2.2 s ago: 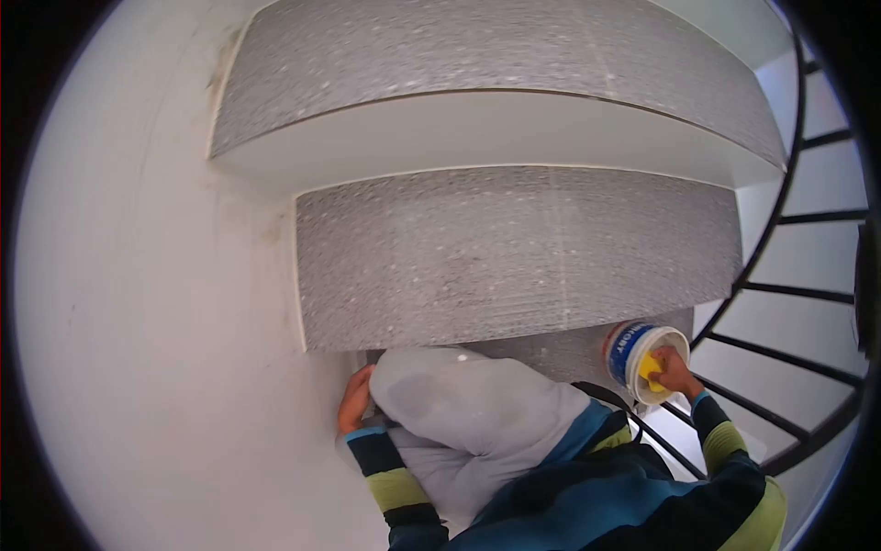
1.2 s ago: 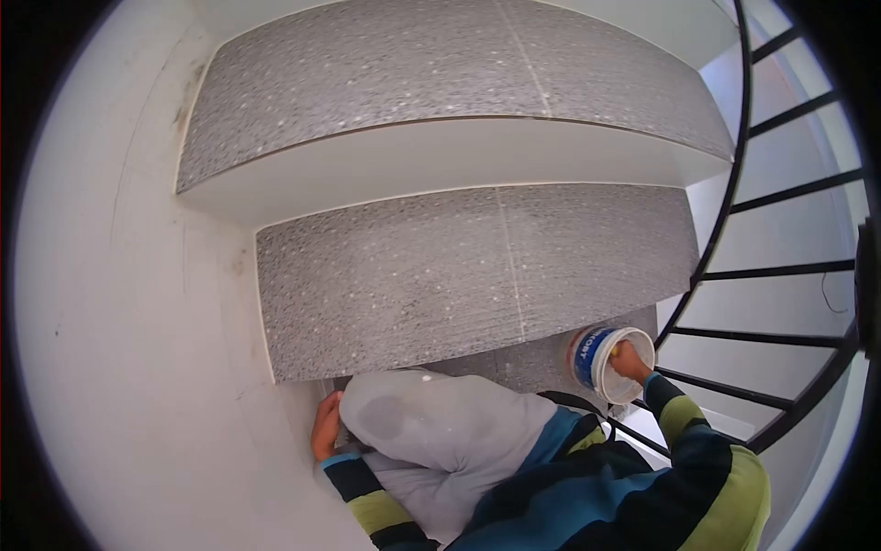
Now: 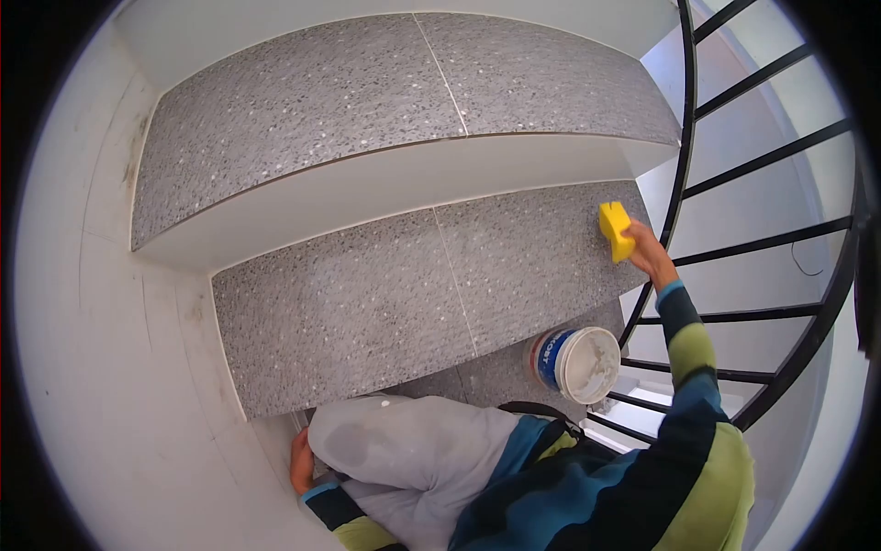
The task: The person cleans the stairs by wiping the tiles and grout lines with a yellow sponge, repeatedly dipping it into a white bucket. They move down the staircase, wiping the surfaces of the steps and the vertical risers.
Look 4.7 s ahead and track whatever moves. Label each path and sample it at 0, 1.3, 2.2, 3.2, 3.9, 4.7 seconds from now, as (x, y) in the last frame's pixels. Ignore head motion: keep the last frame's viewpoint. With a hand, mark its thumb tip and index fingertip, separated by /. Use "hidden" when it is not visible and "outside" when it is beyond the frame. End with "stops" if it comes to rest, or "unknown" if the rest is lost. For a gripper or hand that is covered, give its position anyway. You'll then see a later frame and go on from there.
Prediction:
yellow sponge: (615, 230) (254, 284) (551, 196) (285, 435) (502, 264) (498, 286)
left hand: (314, 426)/(323, 423) (294, 426)/(307, 418) (294, 434)/(306, 424) (324, 516)/(313, 514) (345, 518)/(320, 529) (334, 329)/(307, 303)
right hand: (623, 227)/(612, 212) (269, 303)/(235, 298) (558, 212)/(553, 187) (289, 438)/(268, 428) (516, 282)/(508, 241) (497, 297)/(510, 259)

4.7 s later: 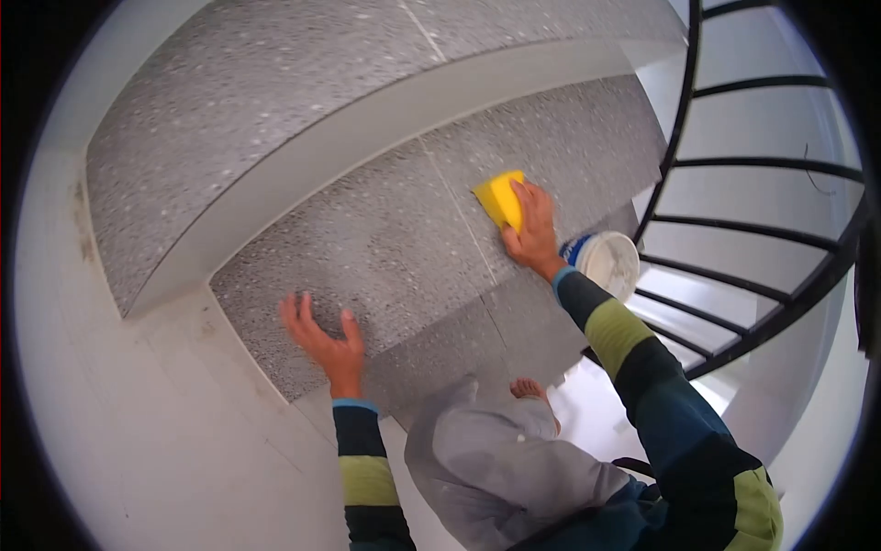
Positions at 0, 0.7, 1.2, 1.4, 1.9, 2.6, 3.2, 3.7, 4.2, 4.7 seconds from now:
yellow sponge: (502, 200) (492, 203) (478, 194) (489, 198) (623, 328) (623, 328) (623, 328) (623, 328) (612, 326) (601, 327)
white bucket with blue label: (600, 266) (600, 266) (600, 266) (600, 266) (600, 266) (625, 315) (607, 332) (602, 320) stops
left hand: (344, 307)/(308, 290) (371, 296)/(324, 276) (373, 295)/(334, 273) (373, 292)/(335, 272) (370, 291)/(335, 273) (373, 290)/(331, 273) (358, 288)/(320, 270) (353, 290)/(317, 271) (362, 295)/(323, 273) (555, 366)/(562, 358)
right hand: (507, 224)/(514, 181) (508, 223)/(519, 181) (515, 224)/(525, 185) (544, 232)/(551, 196) (627, 300)/(646, 288) (630, 342)/(621, 331) (608, 354)/(603, 348) (603, 342)/(606, 334) (597, 337)/(606, 315) (597, 323)/(597, 313)

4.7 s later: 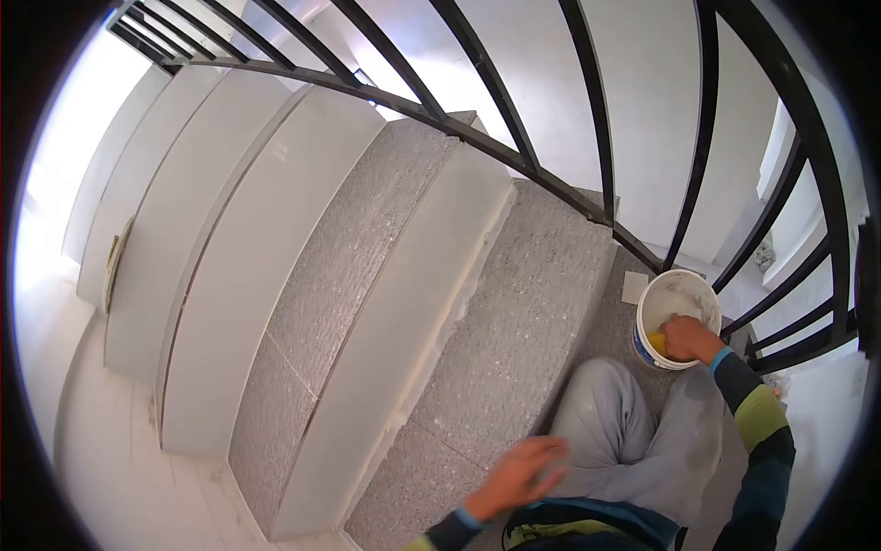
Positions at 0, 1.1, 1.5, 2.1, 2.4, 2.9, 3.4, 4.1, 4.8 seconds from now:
yellow sponge: (659, 343) (662, 332) (673, 307) (465, 181) (466, 157) (459, 153) (469, 158) (493, 176) (464, 224)
left hand: (560, 468)/(565, 449) (480, 376)/(481, 358) (343, 237)/(332, 216) (352, 220)/(334, 196) stops
right hand: (669, 340)/(662, 328) (669, 341)/(667, 335) (676, 317)/(682, 294) (461, 195)/(474, 167) (470, 174)/(460, 150) (464, 167)/(457, 143) (470, 174)/(470, 148) (478, 174)/(477, 152) (470, 236)/(472, 213)

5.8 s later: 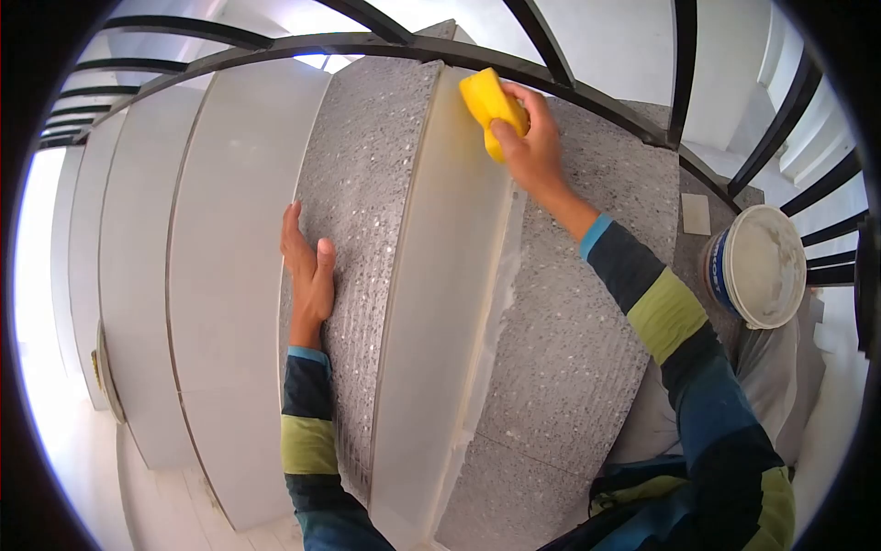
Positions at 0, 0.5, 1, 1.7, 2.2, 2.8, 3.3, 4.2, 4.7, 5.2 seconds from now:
yellow sponge: (493, 110) (464, 164) (491, 92) (429, 211) (445, 144) (388, 393) (401, 318) (371, 502) (403, 425) (552, 195)
right hand: (494, 125)/(493, 91) (479, 176)/(472, 126) (483, 98)/(458, 67) (436, 233)/(428, 179) (451, 164)/(449, 125) (404, 409)/(388, 384) (410, 343)/(413, 302) (402, 509)/(368, 500) (423, 431)/(412, 399) (561, 196)/(549, 151)

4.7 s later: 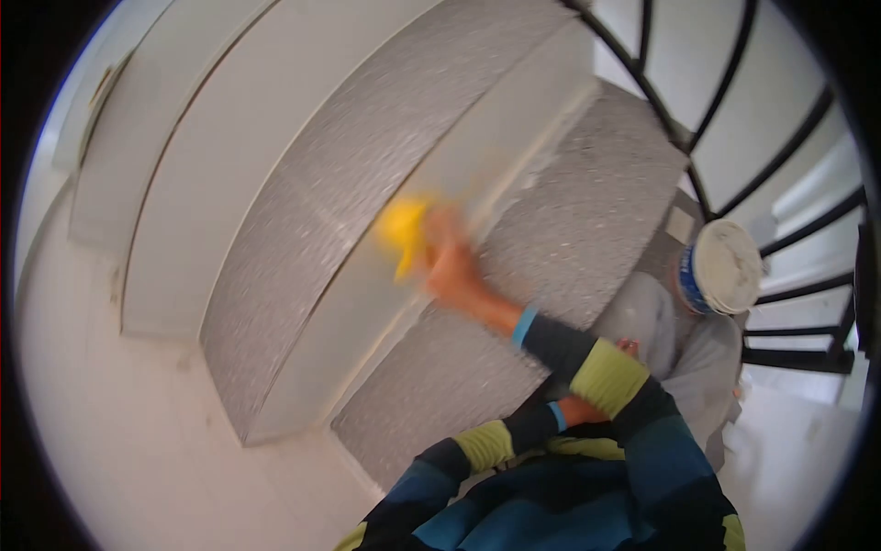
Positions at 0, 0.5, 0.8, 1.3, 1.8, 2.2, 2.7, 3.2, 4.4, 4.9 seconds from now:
yellow sponge: (405, 231) (598, 128) (610, 85) (608, 70) (593, 73) (593, 74) (603, 84) (599, 86) (600, 91) (582, 116)
left hand: (631, 399)/(644, 363) (643, 353)/(658, 334) (647, 350)/(656, 332) (647, 349)/(660, 330) (646, 350)/(657, 330) stops
right hand: (421, 246)/(429, 208) (606, 131)/(610, 103) (604, 90)/(617, 71) (605, 75)/(612, 66) (593, 81)/(602, 69) (589, 81)/(596, 71) (605, 89)/(613, 77) (596, 89)/(594, 82) (595, 90)/(604, 87) (577, 105)/(588, 98)

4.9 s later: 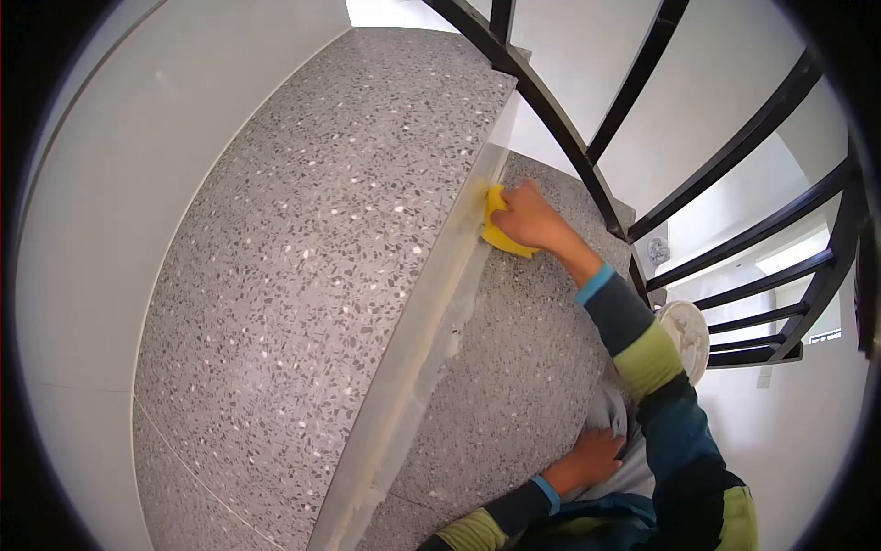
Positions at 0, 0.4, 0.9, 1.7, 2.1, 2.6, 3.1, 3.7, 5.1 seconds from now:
yellow sponge: (502, 223) (501, 174) (508, 217) (518, 174) (520, 171) (521, 169) (528, 157) (494, 256) (449, 403)
right hand: (498, 211)/(506, 192) (505, 179)/(520, 163) (506, 206)/(515, 199) (523, 183)/(524, 154) (522, 153)/(521, 142) (512, 156)/(521, 150) (512, 129)/(530, 129) (504, 247)/(505, 229) (468, 404)/(455, 395)

